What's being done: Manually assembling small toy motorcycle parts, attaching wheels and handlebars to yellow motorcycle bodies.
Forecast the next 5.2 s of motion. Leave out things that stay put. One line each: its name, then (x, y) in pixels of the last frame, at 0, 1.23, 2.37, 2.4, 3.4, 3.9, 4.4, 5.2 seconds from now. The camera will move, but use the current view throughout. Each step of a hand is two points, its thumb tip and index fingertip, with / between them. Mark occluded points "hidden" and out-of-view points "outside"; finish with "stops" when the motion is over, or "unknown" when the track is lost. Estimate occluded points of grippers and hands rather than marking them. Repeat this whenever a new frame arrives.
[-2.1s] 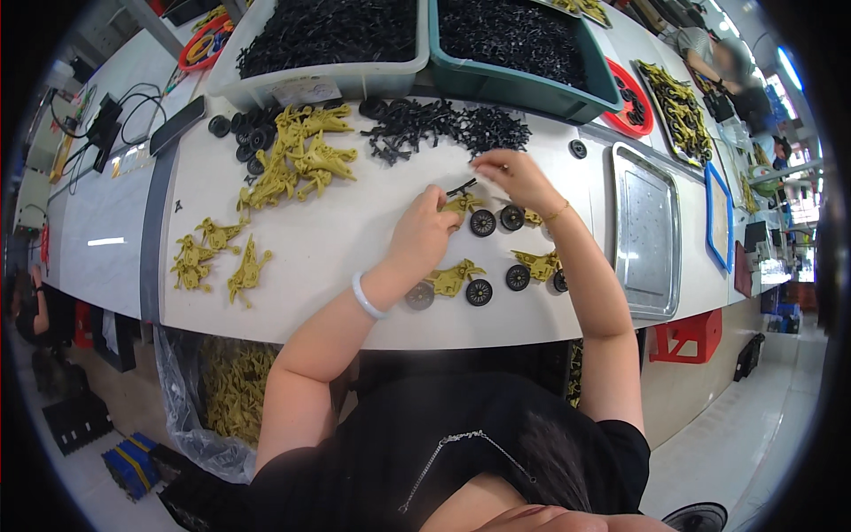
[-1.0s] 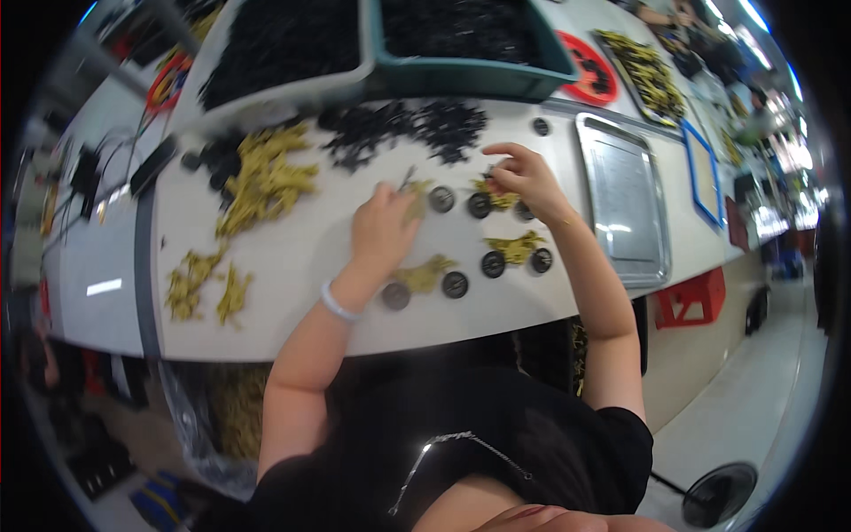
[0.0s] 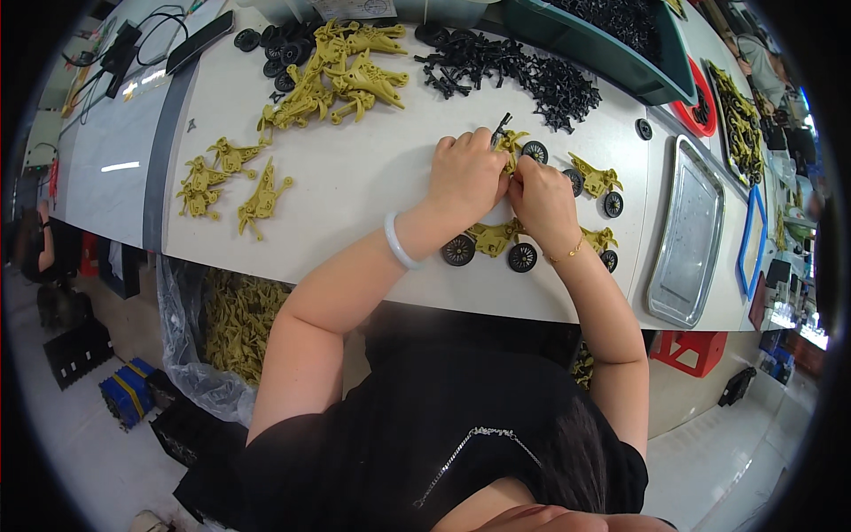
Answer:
yellow toy motorcycle: (509, 148) (485, 149) stops
black toy handlebar: hidden (638, 138) (603, 165) (603, 165) (603, 153) (603, 146) stops
small black kickstand: hidden hidden hidden hidden (576, 126) (607, 196) (604, 190) (600, 187)
left hand: (502, 176)/(503, 164) (546, 218)/(561, 198) (564, 199)/(573, 193) (563, 200)/(572, 194) (566, 200)/(569, 193) (563, 200)/(580, 191) stops
right hand: (514, 180)/(521, 180) (641, 150)/(635, 132) (607, 167)/(601, 165) (607, 167)/(600, 165) (571, 134)/(576, 119) (603, 201)/(606, 195) (602, 192)/(605, 192) (597, 190)/(600, 192)

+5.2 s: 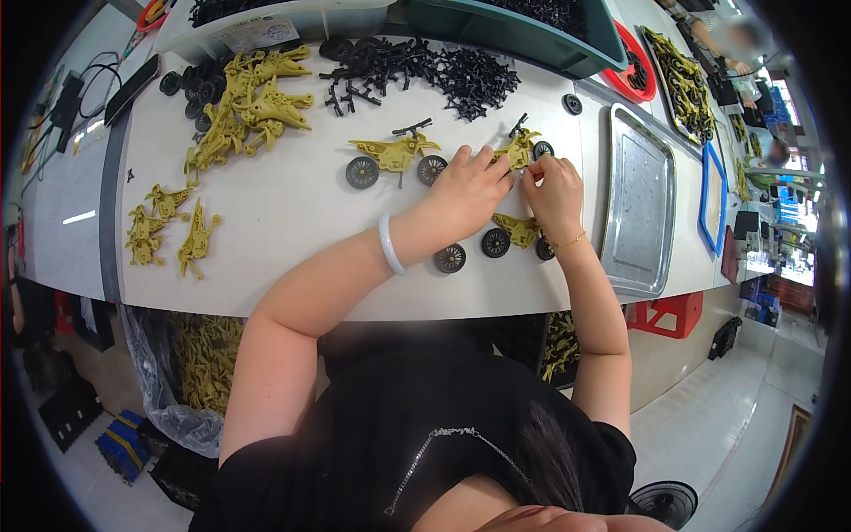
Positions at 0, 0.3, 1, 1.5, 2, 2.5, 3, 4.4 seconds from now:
yellow toy motorcycle: (436, 251) (436, 251) (436, 251) (436, 251) (424, 240) (432, 240) (430, 238) (428, 229)
black toy handlebar: hidden hidden hidden hidden (431, 106) (454, 209) (443, 214) (433, 203)
left hand: (487, 191)/(508, 176) (488, 190)/(509, 176) (490, 193)/(509, 176) (469, 209)/(483, 195) (422, 258)/(422, 226) (424, 258)/(425, 228) (424, 257)/(421, 225) (412, 242)/(402, 216)
right hand: (528, 174)/(532, 174) (530, 170)/(537, 175) (530, 174)/(534, 168) (461, 91)/(459, 88) (430, 123)/(421, 109) (461, 212)/(456, 206) (451, 219)/(441, 212) (449, 257)/(452, 248)

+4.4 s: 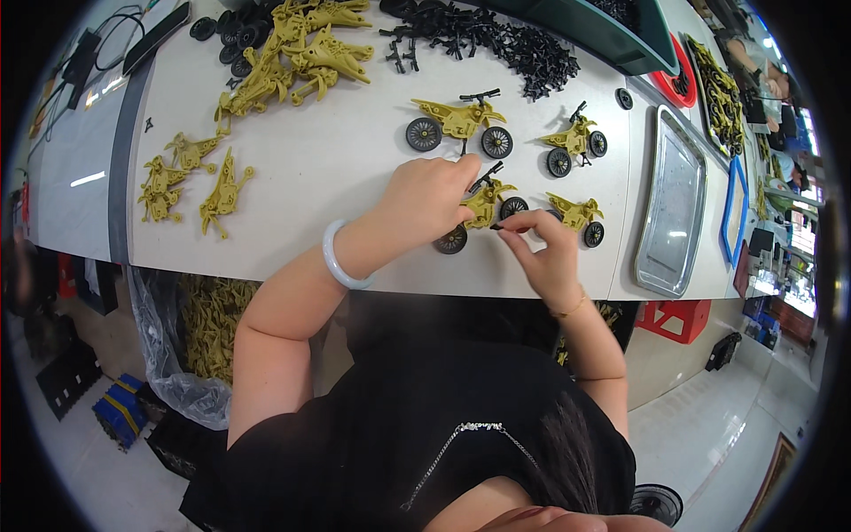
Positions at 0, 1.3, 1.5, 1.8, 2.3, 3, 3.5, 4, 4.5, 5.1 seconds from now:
yellow toy motorcycle: (481, 202) (478, 207) (478, 208) (479, 206) (472, 208) (467, 201) (458, 201) stops
black toy handlebar: hidden hidden hidden hidden hidden (423, 76) (485, 56) (581, 195) stops
small black kickstand: (497, 227) (490, 226) (490, 226) (493, 231) (475, 231) (464, 228) stops
left hand: (465, 214)/(459, 185) (470, 218)/(492, 193) (470, 218)/(492, 193) (467, 219)/(491, 194) (455, 198)/(493, 196) (468, 211)/(492, 194) (543, 232)/(551, 220) (560, 232)/(566, 217) stops
right hand: (503, 233)/(507, 225) (492, 231)/(495, 237) (491, 232)/(495, 236) (487, 237)/(500, 218) (464, 84)/(455, 80) (452, 62)/(452, 62) (502, 73)/(499, 56) (591, 199)/(584, 194) (588, 201)/(579, 195) (590, 196)/(581, 188)

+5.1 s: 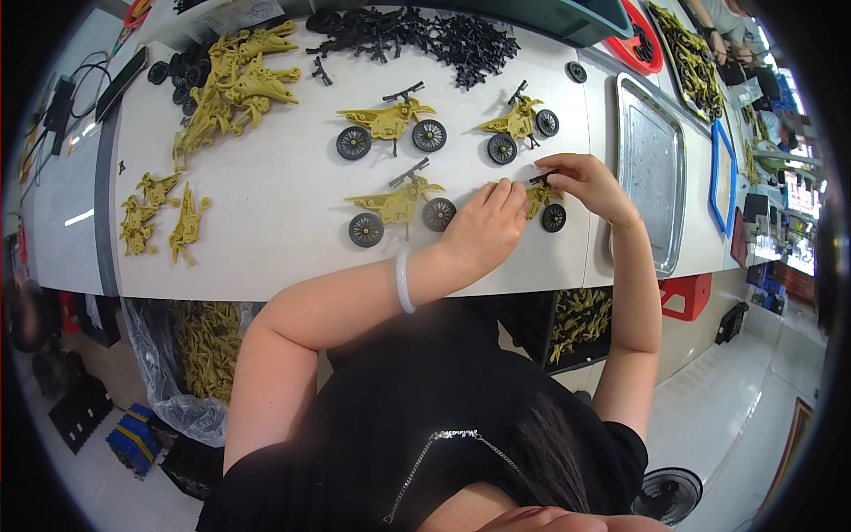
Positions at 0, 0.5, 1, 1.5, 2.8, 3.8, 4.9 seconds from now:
yellow motorcycle body half: (186, 223) (186, 223) (186, 223) (186, 223) (186, 223) (188, 226) (287, 223)
small black kickstand: hidden (472, 76) (498, 60) (542, 224) stops
left hand: (519, 218)/(519, 206) (511, 230)/(520, 199) (511, 232)/(520, 199) (513, 216)/(520, 205) (509, 218)/(530, 204) (186, 250)/(184, 228) (285, 251)/(272, 221)
right hand: (550, 180)/(540, 172) (483, 81)/(472, 74) (507, 70)/(499, 60) (546, 231)/(547, 224) (542, 227)/(549, 217) (560, 231)/(560, 217) (542, 241)/(547, 231)

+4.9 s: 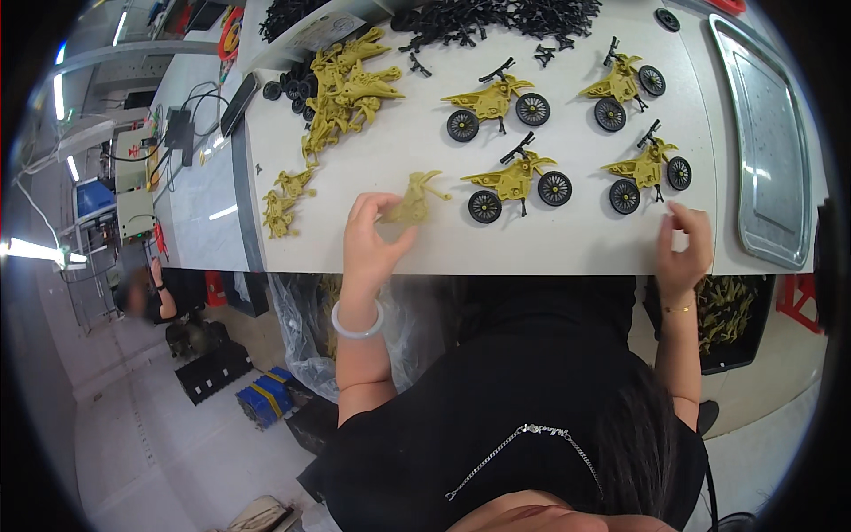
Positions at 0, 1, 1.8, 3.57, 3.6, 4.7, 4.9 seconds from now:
yellow motorcycle body half: (411, 203) (507, 184) (501, 189) stops
black toy handlebar: (517, 148) (498, 153) (492, 160) (501, 162) (501, 162) (503, 163) (492, 167)
left hand: (413, 229)/(399, 203) (499, 212)/(493, 179) (501, 212)/(480, 186) (488, 220)/(482, 186) (488, 220)/(482, 187) (504, 207)/(480, 174) (506, 214)/(487, 166)
right hand: (665, 215)/(667, 203) (529, 220)/(540, 223) (527, 224)/(538, 227) stops

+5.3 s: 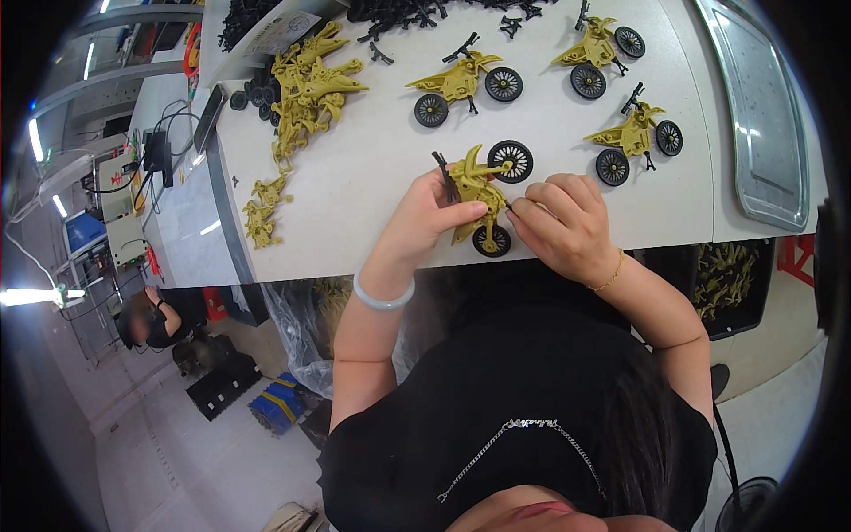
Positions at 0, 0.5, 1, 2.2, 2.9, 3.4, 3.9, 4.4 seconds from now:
yellow toy motorcycle: (460, 81) (460, 81) (460, 81) (460, 81) (460, 81) (460, 81) (459, 88) (479, 183)
yellow toy motorcycle: (479, 190) (480, 215) (513, 224) (726, 19) stops
yellow motorcycle body half: (477, 192) (479, 216) (509, 231) (725, 16) stops
yellow motorcycle body half: (270, 193) (270, 193) (270, 193) (270, 193) (261, 193) (311, 188) (386, 179) (458, 208)
black toy handlebar: (461, 48) (461, 48) (461, 48) (461, 48) (461, 48) (461, 48) (450, 57) (461, 156)
black toy handlebar: (445, 176) (447, 202) (501, 218) hidden hidden hidden hidden hidden
small black kickstand: (472, 106) (472, 106) (472, 106) (472, 106) (472, 106) (472, 106) (490, 155) (506, 206)
small black kickstand: (508, 207) (509, 225) hidden hidden hidden hidden hidden hidden
left hand: (485, 205)/(487, 175) (493, 227)/(497, 200) (524, 248)/(509, 208) (479, 228)/(479, 208) (299, 184)/(283, 173) (289, 199)/(287, 195) (395, 206)/(374, 181) (453, 237)/(432, 210)
right hand: (521, 218)/(523, 211) (528, 241)/(520, 223) (533, 231)/(529, 191) unknown

